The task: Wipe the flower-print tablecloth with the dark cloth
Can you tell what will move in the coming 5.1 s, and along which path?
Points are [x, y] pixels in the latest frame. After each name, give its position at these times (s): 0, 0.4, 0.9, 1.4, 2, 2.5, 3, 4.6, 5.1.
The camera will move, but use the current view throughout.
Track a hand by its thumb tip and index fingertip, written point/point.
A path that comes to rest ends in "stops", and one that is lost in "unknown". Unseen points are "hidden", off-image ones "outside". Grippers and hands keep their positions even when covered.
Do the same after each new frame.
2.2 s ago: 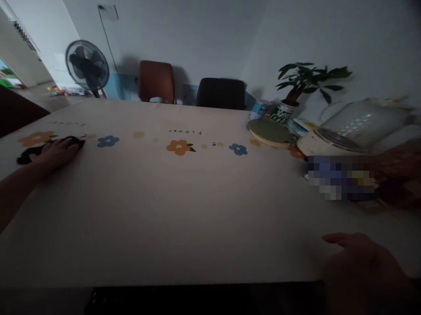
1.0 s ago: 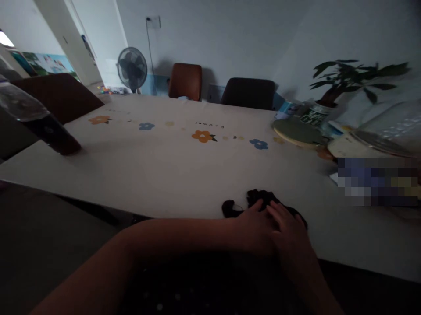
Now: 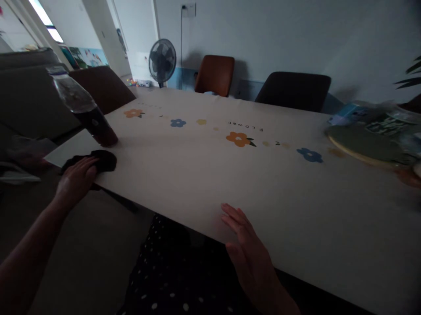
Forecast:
dark cloth: [93, 161] [171, 190] [232, 177] [229, 161] [240, 145] [238, 145] [234, 166] [246, 163] [178, 85]
left hand: [93, 164]/[97, 159] [177, 201]/[186, 193] [223, 154]/[237, 156] [213, 143]/[207, 149] [248, 132]/[246, 116] [239, 141]/[240, 136] [219, 160]/[239, 145] [241, 165]/[242, 162] unknown
right hand: [226, 242]/[219, 217] [232, 239]/[220, 218] [261, 205]/[253, 178] [252, 163]/[261, 168] [246, 123]/[245, 128] [245, 128]/[229, 130] [224, 168]/[225, 164] [244, 168]/[241, 168] [179, 74]/[178, 74]

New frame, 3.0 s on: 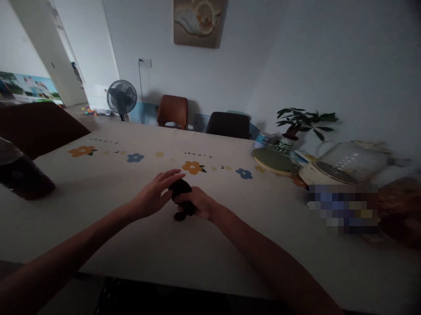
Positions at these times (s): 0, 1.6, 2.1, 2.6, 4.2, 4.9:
dark cloth: [182, 197] [197, 189] [129, 127] [170, 149] [162, 175] [170, 219]
left hand: [169, 193]/[184, 177] [192, 192]/[191, 190] unknown
right hand: [173, 200]/[175, 195] [196, 193]/[195, 193] [128, 119]/[128, 118] [159, 146]/[159, 147] [167, 173]/[165, 174] [177, 214]/[185, 215]

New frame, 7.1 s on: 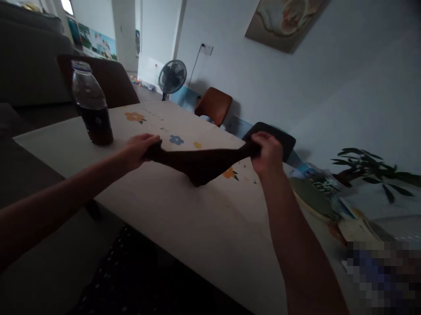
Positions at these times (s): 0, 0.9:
dark cloth: [203, 163] [170, 154]
right hand: [251, 138]/[254, 138] [149, 146]/[166, 138]

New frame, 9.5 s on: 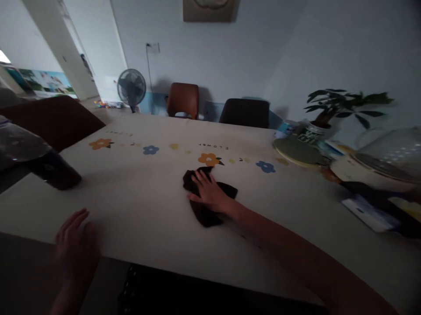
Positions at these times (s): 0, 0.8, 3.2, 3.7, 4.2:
dark cloth: [207, 196] [113, 168] [214, 157] [165, 147] [126, 159]
right hand: [185, 195]/[191, 177] [91, 168]/[100, 157] [201, 150]/[208, 145] [149, 142]/[160, 137] [109, 162]/[108, 153]

